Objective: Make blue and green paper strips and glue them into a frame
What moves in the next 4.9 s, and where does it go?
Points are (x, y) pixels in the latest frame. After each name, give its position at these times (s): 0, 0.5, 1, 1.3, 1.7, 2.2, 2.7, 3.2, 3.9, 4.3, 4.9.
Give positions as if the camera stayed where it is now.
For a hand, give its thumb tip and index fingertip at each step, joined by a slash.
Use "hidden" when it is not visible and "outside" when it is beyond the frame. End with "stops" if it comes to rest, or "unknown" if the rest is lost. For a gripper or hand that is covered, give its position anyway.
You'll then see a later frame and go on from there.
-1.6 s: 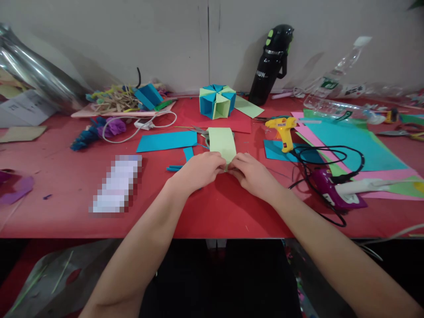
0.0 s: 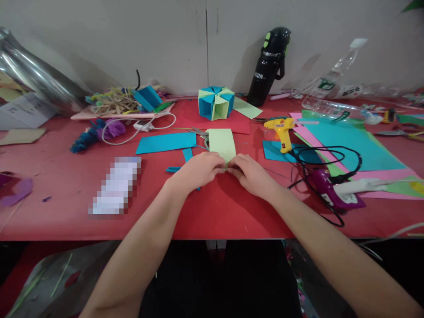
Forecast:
right hand: (230, 169)/(230, 172) (229, 169)/(229, 172) (227, 171)/(229, 173) (228, 172)/(232, 173) (227, 172)/(231, 172) (229, 171)/(228, 173) (229, 172)/(227, 174) (230, 172)/(229, 176) (238, 174)/(227, 178) (236, 179)/(231, 182) (228, 172)/(231, 173)

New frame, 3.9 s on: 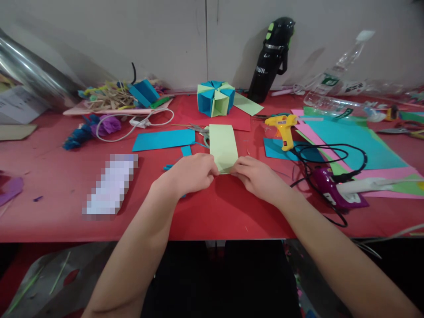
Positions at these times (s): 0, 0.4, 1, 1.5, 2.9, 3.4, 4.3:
right hand: (238, 173)/(227, 177) (236, 178)/(231, 180) (228, 170)/(231, 172) stops

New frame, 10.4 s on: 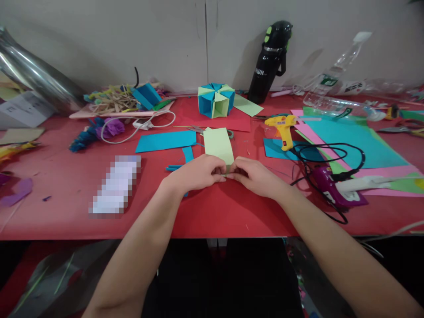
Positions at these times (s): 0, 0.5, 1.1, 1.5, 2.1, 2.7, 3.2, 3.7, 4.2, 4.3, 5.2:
light green paper sheet: (219, 148) (221, 147) (221, 147) (221, 147) (219, 146) (214, 137) (241, 136) (241, 148) (239, 147) (239, 148) (240, 151)
left hand: (224, 177)/(222, 180) (222, 175)/(224, 179) (224, 173)/(224, 178) (223, 172)/(224, 177) (221, 167)/(223, 173) (208, 153)/(215, 154) (214, 153)/(217, 157) (218, 154)/(224, 151) (232, 149)/(223, 134) (230, 150)/(223, 135) (229, 150)/(221, 141)
right hand: (229, 175)/(231, 176) (229, 177)/(232, 178) (228, 173)/(229, 176) (227, 176)/(232, 176) (229, 169)/(228, 172) (221, 153)/(218, 150) (219, 152)/(217, 144) (220, 149)/(221, 147) (222, 149)/(221, 151) (221, 151)/(219, 152) (225, 149)/(223, 156)

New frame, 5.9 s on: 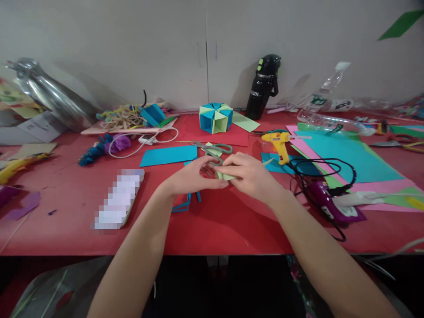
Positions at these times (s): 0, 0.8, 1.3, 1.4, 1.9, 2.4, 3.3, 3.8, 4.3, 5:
light green paper sheet: (236, 172) (244, 170) (254, 177) (254, 176) (239, 171) (231, 157) (219, 152) (223, 154) stops
left hand: (227, 183)/(225, 165) (227, 172)/(223, 159) (225, 193)/(226, 177) (224, 191)/(226, 175) (224, 166)/(226, 166) (221, 163)/(223, 163) (214, 171)/(222, 173) (216, 174)/(219, 179) (216, 177)/(219, 181) (215, 178)/(218, 181)
right hand: (228, 172)/(216, 175) (225, 172)/(221, 178) (223, 186)/(218, 193) (223, 185)/(218, 191) (223, 167)/(229, 172) (240, 153)/(232, 155) (226, 172)/(225, 171) (228, 175)/(227, 177) (229, 177)/(227, 180) (229, 179)/(228, 180)

